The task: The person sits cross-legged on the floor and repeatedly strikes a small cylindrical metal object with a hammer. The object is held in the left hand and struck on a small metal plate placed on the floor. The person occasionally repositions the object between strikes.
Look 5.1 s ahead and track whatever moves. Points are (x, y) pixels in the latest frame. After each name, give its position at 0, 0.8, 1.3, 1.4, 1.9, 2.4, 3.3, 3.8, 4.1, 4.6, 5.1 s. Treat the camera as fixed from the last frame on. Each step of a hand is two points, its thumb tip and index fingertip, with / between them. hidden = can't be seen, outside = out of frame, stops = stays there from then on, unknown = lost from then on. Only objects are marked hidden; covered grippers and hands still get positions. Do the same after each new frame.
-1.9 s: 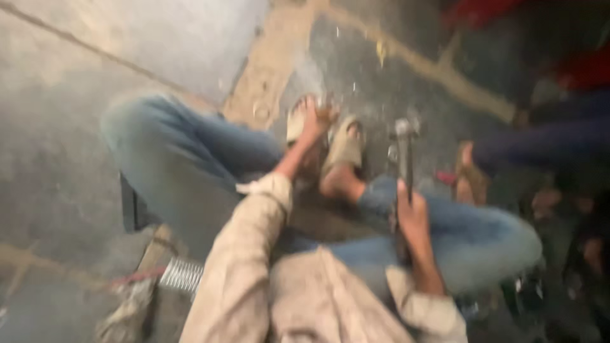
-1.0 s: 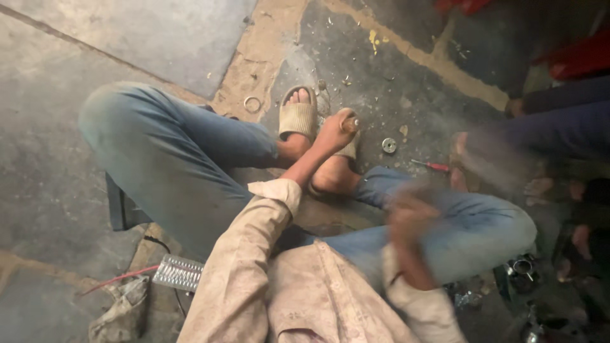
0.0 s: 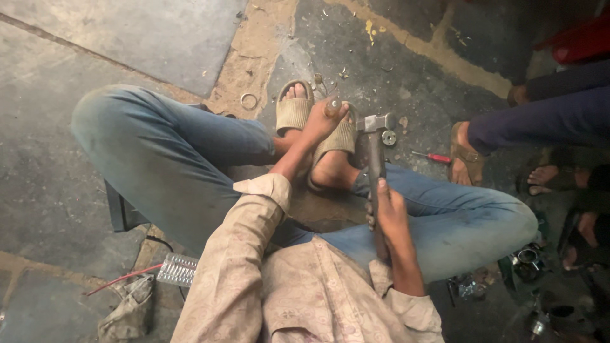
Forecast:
steel-headed hammer: (376, 167) (372, 167) (369, 167) (371, 164) (376, 160) (376, 174) (372, 175) (373, 173) (372, 173) (381, 162) (385, 150)
amber-handled metal driver tool: (333, 108) (334, 109) (334, 109) (341, 115) (346, 120) (324, 96) (326, 96) (335, 99) (338, 100) (343, 102) (350, 106)
left hand: (347, 106)/(340, 104) (346, 107)/(339, 110) (346, 108)/(340, 110) (346, 115)/(349, 108) (353, 121)/(346, 116) (346, 97)/(331, 89) (343, 100)/(334, 106) (350, 102)/(342, 106) (352, 104)/(347, 108) (355, 109)/(355, 112) (358, 112)/(351, 112)
right hand: (383, 181)/(371, 200) (378, 180)/(367, 197) (376, 180)/(366, 196) (376, 177)/(366, 192) (372, 176)/(372, 190) (384, 181)/(370, 201) (381, 181)/(365, 201) (381, 180)/(366, 199) (380, 180)/(365, 199) (385, 173)/(373, 188) (388, 159)/(385, 176)

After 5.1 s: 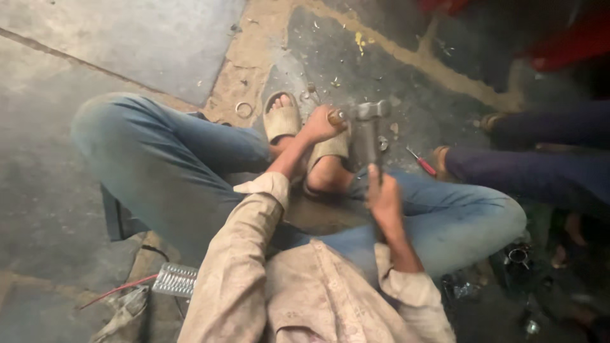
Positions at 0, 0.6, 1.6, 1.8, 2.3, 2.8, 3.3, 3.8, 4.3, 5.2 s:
steel-headed hammer: (373, 157) (357, 174) (455, 136) (397, 155) (369, 165) (362, 167) (358, 168) (358, 168) (358, 167) (370, 164)
amber-handled metal driver tool: (336, 117) (328, 109) (329, 115) (331, 117) (320, 107) (322, 105) (325, 105) (328, 109) (327, 112) (324, 112)
left hand: (345, 123)/(338, 123) (339, 117)/(334, 118) (340, 121)/(336, 122) (339, 124)/(335, 120) (334, 115)/(324, 117) (334, 111)/(328, 111) (339, 113)/(342, 104) (342, 117)/(340, 113) (336, 119)/(336, 116) (335, 116)/(332, 114)
right hand: (376, 166)/(374, 183) (367, 185)/(358, 203) (436, 176)/(416, 175) (394, 164)/(378, 173) (376, 176)/(363, 195) (369, 177)/(359, 194) (365, 178)/(355, 195) (366, 178)/(355, 196) (367, 180)/(357, 197) (373, 177)/(364, 196)

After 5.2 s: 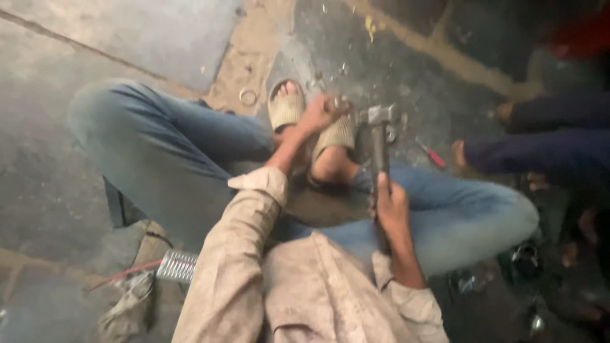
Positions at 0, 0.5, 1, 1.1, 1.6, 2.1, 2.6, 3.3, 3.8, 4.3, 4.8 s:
steel-headed hammer: (380, 162) (368, 169) (367, 165) (369, 164) (372, 167) (373, 168) (379, 162) (433, 157) (388, 165) (564, 233) (414, 146)
amber-handled metal driver tool: (335, 105) (328, 101) (332, 103) (328, 100) (330, 104) (336, 107) (347, 114) (338, 103) (342, 108) (352, 115) (347, 109)
left hand: (346, 109)/(343, 107) (343, 102)/(333, 107) (346, 106)/(337, 107) (344, 102)/(338, 108) (349, 105)/(339, 113) (351, 112)/(344, 116) (358, 120)/(356, 114) (353, 103)/(349, 110) (355, 111)/(351, 112) (359, 118)/(357, 111) (360, 112)/(352, 114)
right hand: (383, 175)/(372, 194) (375, 181)/(365, 197) (374, 177)/(364, 194) (375, 176)/(365, 192) (378, 180)/(368, 196) (378, 180)/(369, 197) (386, 174)/(375, 188) (437, 171)/(415, 186) (396, 180)/(382, 198) (494, 202)/(460, 198) (413, 175)/(400, 191)

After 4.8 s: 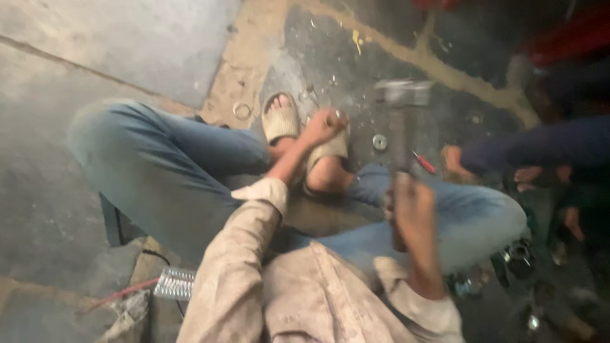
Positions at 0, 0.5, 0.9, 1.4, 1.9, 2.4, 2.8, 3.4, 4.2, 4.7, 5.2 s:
steel-headed hammer: (402, 152) (402, 156) (375, 169) (377, 164) (380, 172) (376, 175) (373, 173) (379, 164) (374, 168) (369, 163) (453, 141)
amber-handled metal driver tool: (335, 118) (329, 112) (339, 124) (339, 124) (321, 105) (325, 111) (333, 114) (344, 124) (336, 115) (343, 119) (335, 111)
left hand: (348, 121)/(341, 124) (344, 117)/(335, 118) (347, 129)/(345, 116) (349, 127)/(344, 115) (341, 103)/(332, 110) (342, 111)/(335, 116) (348, 116)/(339, 115) (357, 119)/(351, 112) (350, 116)/(341, 116) (355, 123)/(350, 102) (348, 113)/(339, 101)
right hand: (403, 179)/(391, 195) (404, 172)/(394, 191) (373, 183)/(378, 195) (377, 177)/(379, 189) (387, 186)/(374, 205) (382, 189)/(369, 207) (381, 188)/(371, 204) (374, 177)/(374, 197) (377, 182)/(370, 200) (372, 169)/(373, 190) (447, 171)/(423, 174)

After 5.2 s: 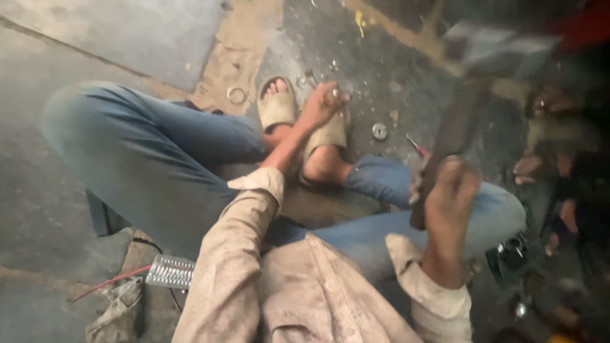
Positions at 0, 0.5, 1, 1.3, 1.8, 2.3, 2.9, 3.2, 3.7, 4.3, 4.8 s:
steel-headed hammer: (457, 129) (435, 137) (423, 137) (419, 135) (481, 124) (422, 146) (378, 162) (379, 160) (457, 124) (401, 149) (373, 161)
amber-handled metal driver tool: (334, 96) (333, 97) (332, 96) (330, 96) (342, 106) (337, 99) (330, 90) (331, 91) (335, 98) (327, 85) (328, 91)
left hand: (347, 98)/(337, 85) (350, 99)/(339, 100) (347, 98)/(336, 100) (347, 96)/(337, 100) (352, 101)/(347, 97) (348, 96)/(344, 77) (344, 90)/(335, 84) (347, 92)/(335, 78) (351, 98)/(342, 90) (342, 87)/(338, 86) (343, 91)/(335, 91)
right hand: (449, 161)/(424, 163) (440, 172)/(409, 184) (431, 169)/(403, 182) (424, 167)/(399, 182) (465, 170)/(439, 178) (415, 162)/(400, 182) (390, 177)/(373, 195) (392, 175)/(374, 193) (438, 161)/(424, 176) (404, 167)/(395, 185) (375, 177)/(370, 195)

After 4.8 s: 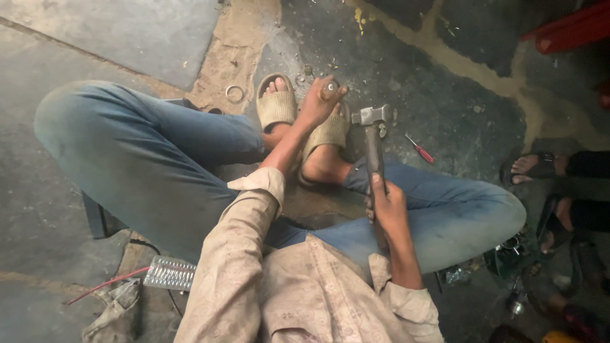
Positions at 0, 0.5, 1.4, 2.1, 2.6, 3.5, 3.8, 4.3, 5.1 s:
steel-headed hammer: (375, 162) (557, 228) (372, 158) (370, 157) (531, 156) (375, 166) (371, 166) (507, 123) (368, 151)
amber-handled metal driver tool: (330, 91) (335, 92) (328, 85) (332, 89) (347, 99) (319, 75) (324, 78) (341, 92) (326, 68)
left hand: (345, 91)/(337, 90) (348, 92)/(338, 83) (344, 84)/(330, 70) (346, 89)/(338, 81) (357, 99)/(352, 82) (337, 73)/(330, 73) (341, 79)/(335, 78) (355, 90)/(349, 83) (343, 83)/(327, 65)
right hand: (377, 178)/(372, 196) (511, 197)/(499, 186) (377, 172)/(369, 191) (376, 171)/(368, 189) (498, 166)/(473, 173) (384, 176)/(371, 195) (380, 177)/(367, 196) (466, 168)/(449, 168) (375, 165)/(366, 184)

